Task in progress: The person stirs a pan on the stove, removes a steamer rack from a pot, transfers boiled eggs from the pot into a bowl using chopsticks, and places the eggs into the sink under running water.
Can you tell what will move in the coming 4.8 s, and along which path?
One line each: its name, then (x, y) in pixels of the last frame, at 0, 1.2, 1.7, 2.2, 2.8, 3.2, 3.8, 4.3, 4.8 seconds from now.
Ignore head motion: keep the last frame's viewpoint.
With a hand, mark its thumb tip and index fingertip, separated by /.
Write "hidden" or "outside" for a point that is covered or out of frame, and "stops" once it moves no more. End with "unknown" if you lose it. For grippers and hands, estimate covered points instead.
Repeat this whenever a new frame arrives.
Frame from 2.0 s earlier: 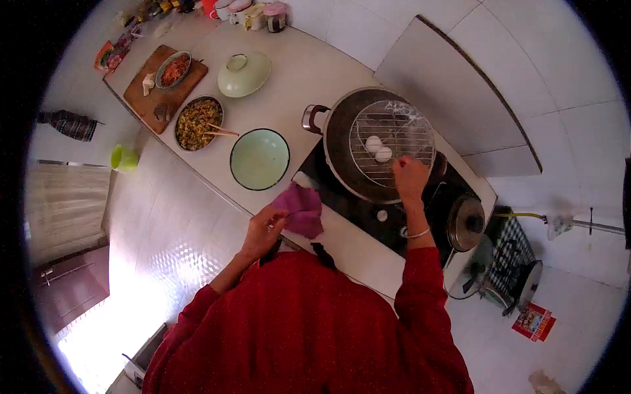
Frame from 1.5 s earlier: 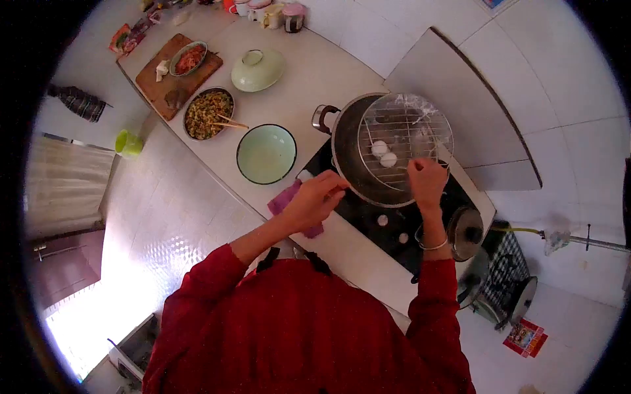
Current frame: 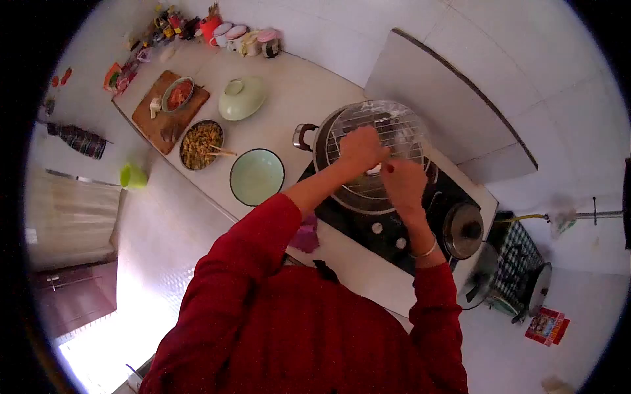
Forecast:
round wire steamer rack: (380, 150) (376, 136) (365, 113) (317, 96) (277, 81) (285, 85) (293, 86) (323, 79) (341, 97)
pair of wooden chopsticks: (221, 152) (221, 152) (221, 152) (221, 152) (210, 144) (205, 143) (244, 157) (350, 322) (445, 211)
left hand: (385, 147)/(371, 150) (372, 133)/(368, 125) (360, 109)/(356, 101) (321, 86)/(313, 78) (277, 69)/(279, 61) (284, 79)/(285, 66) (296, 83)/(289, 70) (317, 75)/(313, 65) (336, 90)/(336, 83)
right hand: (386, 168)/(391, 169) (438, 163)/(435, 158) (320, 197)/(318, 195) (216, 160)/(220, 162) (213, 138)/(213, 142) (210, 137)/(210, 140) (273, 148)/(262, 152) (435, 258)/(392, 288) (478, 252)/(469, 239)

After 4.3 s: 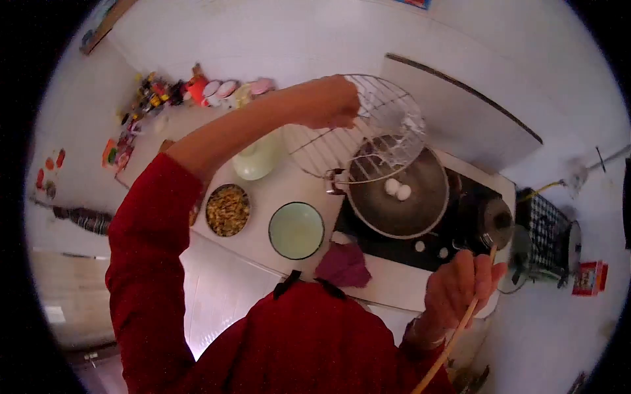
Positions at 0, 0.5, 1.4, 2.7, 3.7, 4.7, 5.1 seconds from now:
round wire steamer rack: (355, 129) (378, 143) (372, 163) (346, 161) (320, 185) (315, 161) (296, 158)
pair of wooden chopsticks: (459, 330) (482, 216) (461, 206) (489, 323) (388, 151) (350, 160) (361, 194)
left hand: (350, 126)/(342, 116) (372, 138)/(369, 131) (366, 161)/(364, 152) (330, 158)/(329, 149) (300, 187)/(307, 174) (294, 154)/(296, 143) (277, 156)/(278, 143)
right hand: (501, 262)/(481, 294) (518, 240)/(509, 232) (492, 216)/(478, 209) (530, 252)/(512, 282) (434, 155)/(414, 152) (378, 148)/(362, 146) (400, 173)/(382, 180)

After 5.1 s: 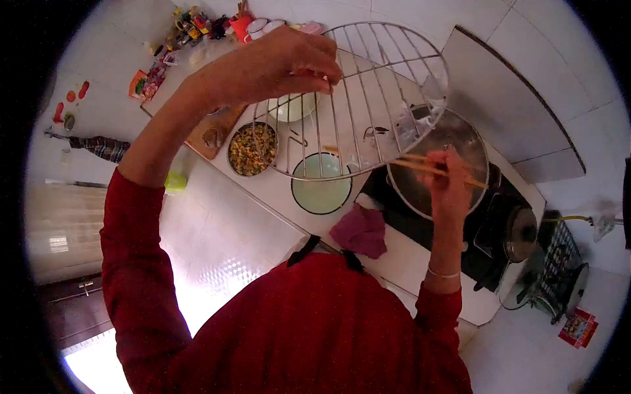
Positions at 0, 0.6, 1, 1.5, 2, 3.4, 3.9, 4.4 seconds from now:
round wire steamer rack: (350, 101) (313, 127) (304, 148) (296, 161) (267, 187) (267, 198) (300, 196) (312, 195)
pair of wooden chopsticks: (409, 164) (465, 333) (457, 312) (471, 207) (411, 247) (466, 206) (497, 205) (493, 189)
green enamel bowl with dark rim: (321, 183) (321, 183) (321, 183) (321, 183) (321, 183) (428, 152) (464, 153) (460, 150)
left hand: (328, 93)/(331, 80) (299, 124)/(298, 118) (293, 151)/(292, 144) (286, 164)/(281, 159) (263, 191)/(262, 187) (262, 203)/(260, 201) (296, 200)/(292, 197) (309, 200)/(306, 197)
right hand: (458, 153)/(436, 154) (518, 257)/(492, 289) (499, 250)/(486, 266) (501, 223)/(490, 215) (409, 230)/(409, 230) (464, 175)/(464, 184) (481, 174)/(490, 169) (481, 170)/(487, 164)

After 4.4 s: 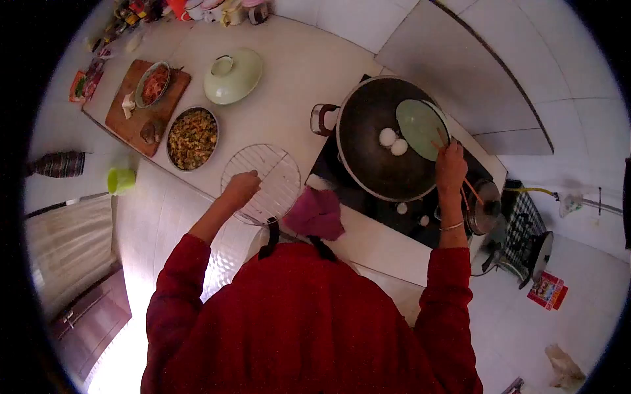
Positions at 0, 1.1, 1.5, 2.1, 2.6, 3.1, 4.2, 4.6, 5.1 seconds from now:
round wire steamer rack: (260, 184) (269, 179) (271, 178) (271, 177) (272, 176) (273, 174) (275, 176) stops
pair of wooden chopsticks: (457, 169) (446, 177) (446, 177) (440, 178) (426, 182) (417, 184) (420, 177) (398, 186) (275, 253)
green enamel bowl with dark rim: (423, 129) (413, 134) (411, 134) (405, 139) (390, 145) (378, 147) (393, 131) (360, 137) (212, 233)
white egg: (387, 137) (387, 137) (385, 138) (380, 142) (361, 149) (355, 147) (367, 128) (323, 133) (205, 233)
white egg: (399, 147) (399, 147) (396, 151) (390, 156) (373, 164) (368, 162) (381, 145) (345, 153) (223, 242)
left hand: (257, 190)/(254, 186) (266, 184)/(263, 182) (267, 184)/(265, 181) (268, 184)/(265, 181) (269, 182)/(268, 177) (274, 183)/(271, 174) (290, 181)/(287, 176) (330, 193)/(328, 186) (224, 271)/(223, 268)
right hand: (445, 149)/(452, 143) (429, 155)/(438, 151) (429, 157)/(440, 148) (425, 160)/(433, 154) (412, 164)/(419, 163) (400, 170)/(410, 161) (416, 151)/(418, 160) (391, 158)/(392, 167) (247, 240)/(258, 241)

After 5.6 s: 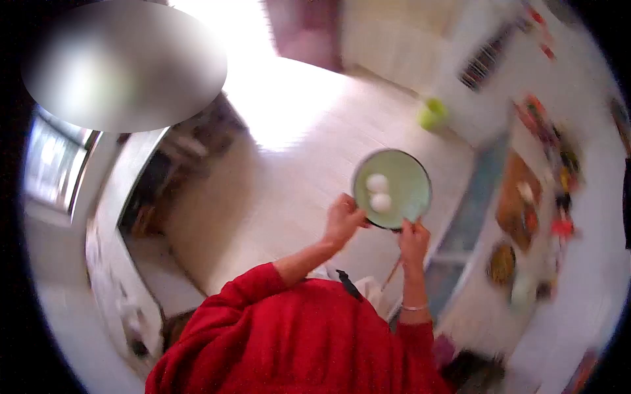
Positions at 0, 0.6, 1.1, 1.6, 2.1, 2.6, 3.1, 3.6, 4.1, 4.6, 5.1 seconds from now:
pair of wooden chopsticks: (398, 261) (273, 107) (210, 92) (186, 79) (180, 76) (183, 79) (163, 78) (162, 88) stops
green enamel bowl with dark rim: (391, 189) (233, 96) (183, 96) (156, 100) (150, 104) (160, 105) (160, 102) (158, 102) stops
white egg: (378, 183) (235, 110) (186, 109) (157, 110) (151, 112) (168, 105) (168, 102) stops
white egg: (381, 202) (238, 108) (187, 104) (158, 104) (151, 106) (164, 104) (165, 100) (163, 101) stops
left hand: (365, 209)/(358, 205) (227, 113)/(225, 114) (180, 109)/(177, 111) (154, 111)/(152, 112) (148, 111)/(147, 112) (156, 113)/(154, 115) (156, 110)/(155, 112) (154, 110)/(153, 112) (153, 107)/(151, 109) stops
right hand: (406, 220)/(403, 223) (255, 97)/(259, 106) (197, 91)/(202, 97) (173, 84)/(179, 87) (170, 82)/(174, 83) (175, 85)/(179, 86) (161, 73)/(164, 77) (163, 83)/(163, 85) stops

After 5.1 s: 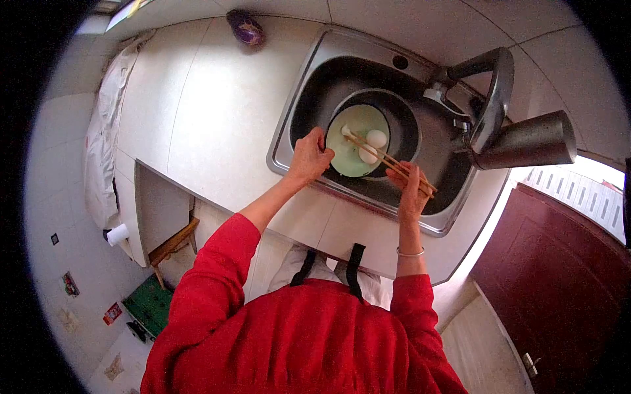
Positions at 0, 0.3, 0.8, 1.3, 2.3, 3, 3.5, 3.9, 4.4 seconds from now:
pair of wooden chopsticks: (391, 164) (383, 160) (414, 219) (481, 331) (467, 175) (415, 201) (423, 201) (434, 201) (389, 256)
green enamel bowl with dark rim: (357, 140) (359, 144) (360, 134) (372, 113) (301, 110) (298, 118) (294, 124) (296, 130) (277, 150)
white egg: (377, 139) (379, 145) (377, 136) (375, 128) (393, 145) (393, 145) (404, 145) stops
white egg: (369, 154) (370, 158) (366, 147) (361, 129) (376, 140) (376, 140) (387, 143) stops
piece of cooked egg white: (346, 131) (339, 131) (348, 212) hidden hidden hidden hidden hidden hidden
round metal basin: (377, 134) (377, 134) (377, 134) (377, 134) (377, 134) (377, 134) (394, 144) (400, 146) (400, 146)
left hand: (327, 149)/(320, 149) (327, 151)/(320, 150) (332, 142)/(325, 136) (348, 131)/(352, 120) (272, 137)/(265, 137) (268, 146)/(259, 146) (265, 151)/(256, 152) (268, 160)/(260, 160) (256, 180)/(248, 182)
right hand: (417, 167)/(403, 164) (415, 166)/(400, 164) (473, 208)/(456, 210) (530, 286)/(508, 297) (479, 124)/(476, 122) (417, 158)/(418, 161) (440, 160)/(435, 163) (456, 159)/(448, 166) (424, 231)/(413, 243)

